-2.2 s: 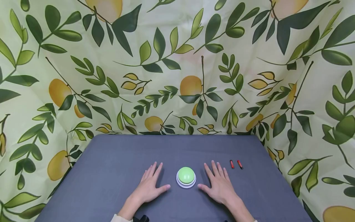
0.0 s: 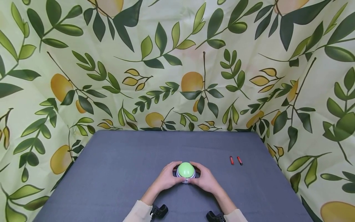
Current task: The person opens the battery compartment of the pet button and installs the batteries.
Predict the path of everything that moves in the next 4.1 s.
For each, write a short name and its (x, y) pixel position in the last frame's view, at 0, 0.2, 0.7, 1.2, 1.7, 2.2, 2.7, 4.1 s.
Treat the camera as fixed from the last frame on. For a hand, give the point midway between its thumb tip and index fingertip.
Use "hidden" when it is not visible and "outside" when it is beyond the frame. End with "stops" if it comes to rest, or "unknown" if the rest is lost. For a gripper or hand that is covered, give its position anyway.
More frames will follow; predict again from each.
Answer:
green and white pet button: (186, 172) (185, 171) (185, 166) (185, 161) (184, 158) (184, 158) (184, 159) (190, 157)
left hand: (186, 173) (185, 171) (184, 166) (184, 160) (182, 156) (182, 156) (181, 156) (189, 158)
right hand: (190, 173) (189, 172) (189, 167) (190, 161) (189, 161) (189, 159) (190, 159) (198, 155)

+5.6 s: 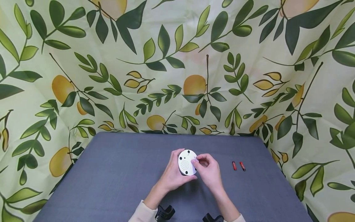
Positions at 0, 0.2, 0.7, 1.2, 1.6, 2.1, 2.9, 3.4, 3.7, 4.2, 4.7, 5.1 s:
white battery cover: (192, 161) (193, 161) (193, 162) (193, 162) (193, 161) (195, 156) (201, 155) (201, 156) (202, 155) (203, 160) (205, 161) (206, 161)
right hand: (196, 161) (195, 161) (195, 161) (196, 162) (196, 162) (199, 160) (206, 156) (205, 156) (207, 155) (207, 159) (208, 161) (214, 159)

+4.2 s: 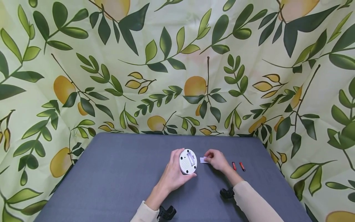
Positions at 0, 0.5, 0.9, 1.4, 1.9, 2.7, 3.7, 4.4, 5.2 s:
red and black battery: (234, 166) (234, 166) (234, 166) (234, 166) (234, 166) (234, 166) (235, 165) (228, 159) (212, 161)
right hand: (207, 159) (208, 161) (214, 159) (227, 158) (236, 160) (235, 164) (236, 167) (229, 161) (212, 163)

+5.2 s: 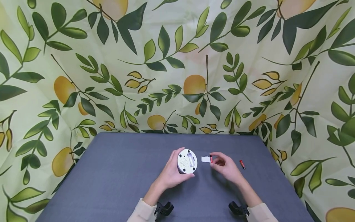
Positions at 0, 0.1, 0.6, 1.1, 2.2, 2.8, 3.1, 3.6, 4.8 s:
red and black battery: (211, 159) (209, 159) (203, 159) (197, 158) (190, 164) (189, 165) (189, 167) (189, 167) (187, 164)
right hand: (212, 161) (211, 161) (204, 161) (198, 160) (190, 160) (190, 159) (190, 161) (191, 160) (213, 164)

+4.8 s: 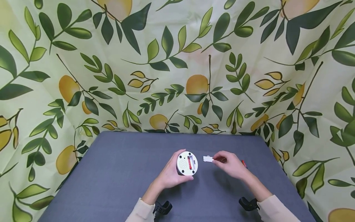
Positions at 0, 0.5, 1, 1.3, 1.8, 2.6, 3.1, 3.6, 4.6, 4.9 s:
red and black battery: (244, 163) (244, 163) (244, 163) (244, 163) (244, 163) (242, 164) (234, 163) (223, 165) (208, 166) (205, 164)
right hand: (215, 163) (231, 161) (243, 158) (245, 163) (247, 166) (244, 166) (237, 166) (225, 167) (209, 169) (206, 168)

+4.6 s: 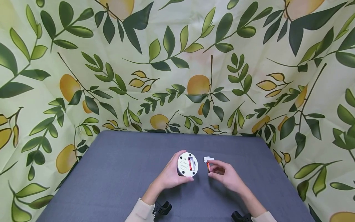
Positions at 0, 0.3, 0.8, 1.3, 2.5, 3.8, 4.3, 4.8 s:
red and black battery: (209, 167) (206, 166) (199, 164) (195, 164) (192, 164) stops
right hand: (210, 170) (206, 169) (201, 167) (196, 168) (194, 166) (200, 163) (207, 158) (210, 156)

